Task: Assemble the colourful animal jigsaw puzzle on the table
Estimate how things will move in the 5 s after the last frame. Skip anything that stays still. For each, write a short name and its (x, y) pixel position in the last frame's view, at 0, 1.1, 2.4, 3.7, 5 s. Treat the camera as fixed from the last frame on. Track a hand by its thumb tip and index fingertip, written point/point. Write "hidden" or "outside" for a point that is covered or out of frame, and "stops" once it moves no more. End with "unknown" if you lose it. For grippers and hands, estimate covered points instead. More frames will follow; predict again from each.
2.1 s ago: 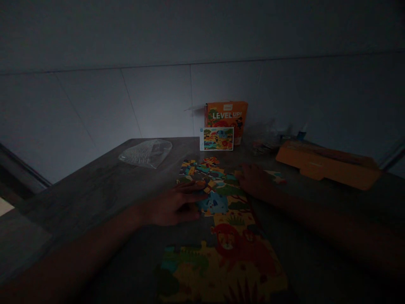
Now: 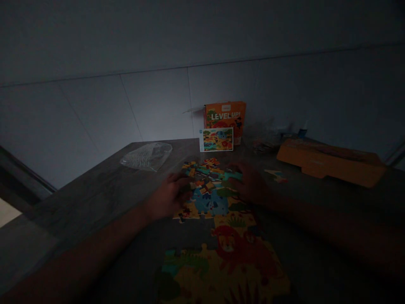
green and pale blue puzzle piece: (234, 176) (207, 185) (211, 186) stops
left hand: (191, 192)/(197, 183) (197, 202)/(204, 177) (203, 210)/(211, 199) (206, 212)/(207, 201) (206, 205)/(215, 201)
right hand: (229, 179)/(227, 168) (223, 205)/(211, 179) (226, 216)/(214, 210) (219, 208)/(208, 190) (220, 207)/(219, 202)

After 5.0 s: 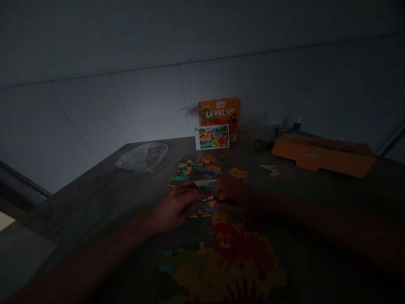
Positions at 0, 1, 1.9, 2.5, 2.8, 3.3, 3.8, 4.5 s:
yellow puzzle piece with plants: (239, 173) (236, 174) (238, 172) (231, 178) (226, 182) (214, 192) (217, 194) (215, 199)
green and pale blue puzzle piece: (208, 183) (217, 184) stops
left hand: (203, 203)/(212, 199) (194, 195)/(201, 184) (201, 212)/(212, 196) (200, 212)/(214, 196) (201, 213)/(213, 192) (205, 210)/(211, 184) (205, 214)/(213, 192) (205, 208)/(208, 196)
right hand: (217, 204)/(216, 199) (238, 176)/(235, 168) (241, 169)/(237, 160) (229, 179)/(219, 175) (229, 183)/(220, 179) (221, 198)/(207, 181) (224, 194)/(206, 185) (224, 207)/(204, 190)

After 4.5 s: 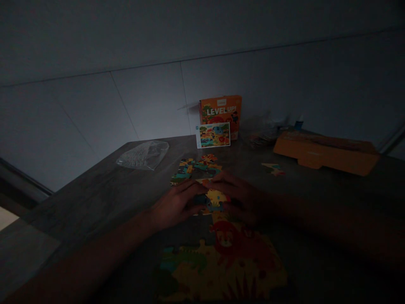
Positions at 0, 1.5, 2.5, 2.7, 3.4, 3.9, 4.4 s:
yellow puzzle piece with plants: (216, 198) (210, 191) (209, 198) (210, 200) (206, 227) (203, 226) (201, 228)
left hand: (206, 206)/(209, 194) (198, 196)/(203, 193) (200, 202)/(200, 195) (201, 202)/(203, 192) (204, 210)/(193, 215) (198, 209)/(190, 217) (193, 205)/(191, 215)
right hand: (224, 205)/(205, 188) (220, 192)/(208, 183) (219, 196)/(209, 189) (219, 198)/(210, 191) (217, 221)/(206, 206) (212, 221)/(210, 218) (210, 226)/(206, 224)

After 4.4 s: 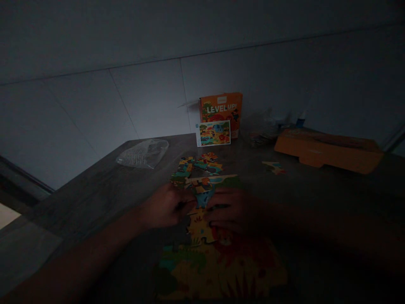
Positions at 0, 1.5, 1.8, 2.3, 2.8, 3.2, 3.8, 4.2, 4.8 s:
left hand: (193, 204)/(191, 213) (198, 216)/(199, 220) (198, 217)/(199, 220) (199, 221)/(201, 219) (199, 231)/(199, 220) (200, 232)/(197, 220) (198, 233)/(196, 222) stops
right hand: (210, 224)/(206, 222) (213, 221)/(210, 225) (213, 222)/(210, 226) (213, 221)/(209, 225) (211, 225)/(209, 223) (212, 221)/(210, 224) (214, 219)/(211, 223) (213, 220)/(214, 224) (222, 223)/(215, 227)

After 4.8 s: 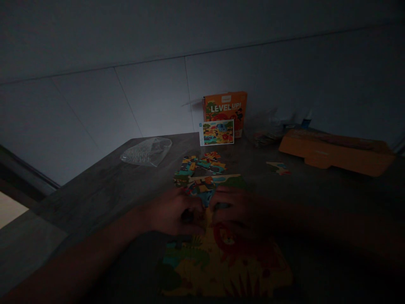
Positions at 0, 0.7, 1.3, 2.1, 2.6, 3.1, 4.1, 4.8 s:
partly assembled animal jigsaw: (222, 242) (222, 242) (232, 240) (236, 238) stops
teal and green puzzle piece: (183, 176) (183, 176) (183, 176) (189, 175) (191, 172) (196, 178) (224, 169) (222, 169)
left hand: (201, 234)/(199, 223) (191, 225)/(194, 219) (182, 216)/(191, 206) (185, 182)/(186, 179) (185, 182)/(190, 166) (192, 186)/(201, 172) (188, 167)/(182, 156) (192, 161)/(185, 157)
right hand: (225, 222)/(218, 226) (225, 224)/(213, 229) (218, 235)/(222, 230) (220, 230)/(227, 228) (219, 222)/(224, 219) (219, 211)/(200, 193) (224, 185)/(219, 181) (220, 185)/(215, 184)

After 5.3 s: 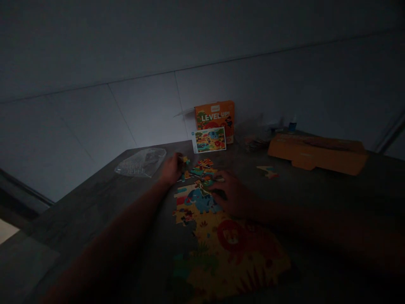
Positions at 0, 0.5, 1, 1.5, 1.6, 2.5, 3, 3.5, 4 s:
yellow puzzle piece with blue figure: (184, 161) (203, 210) (205, 200) (202, 199) (202, 199) (201, 200) (202, 203) (203, 204) (203, 207)
left hand: (184, 165)/(185, 159) (199, 216)/(202, 192) (196, 208)/(198, 201) (192, 199)/(201, 190) (192, 199)/(202, 191) (192, 202)/(194, 195) (194, 202)/(194, 200) (194, 203)/(197, 200) (195, 205)/(199, 202)
right hand: (215, 195)/(208, 192) (209, 214)/(198, 208) (210, 210)/(216, 207) (212, 211)/(214, 210) (212, 211)/(214, 210) (209, 209)/(210, 208) (212, 210)/(211, 211) (214, 210)/(212, 214) (215, 210)/(213, 215)

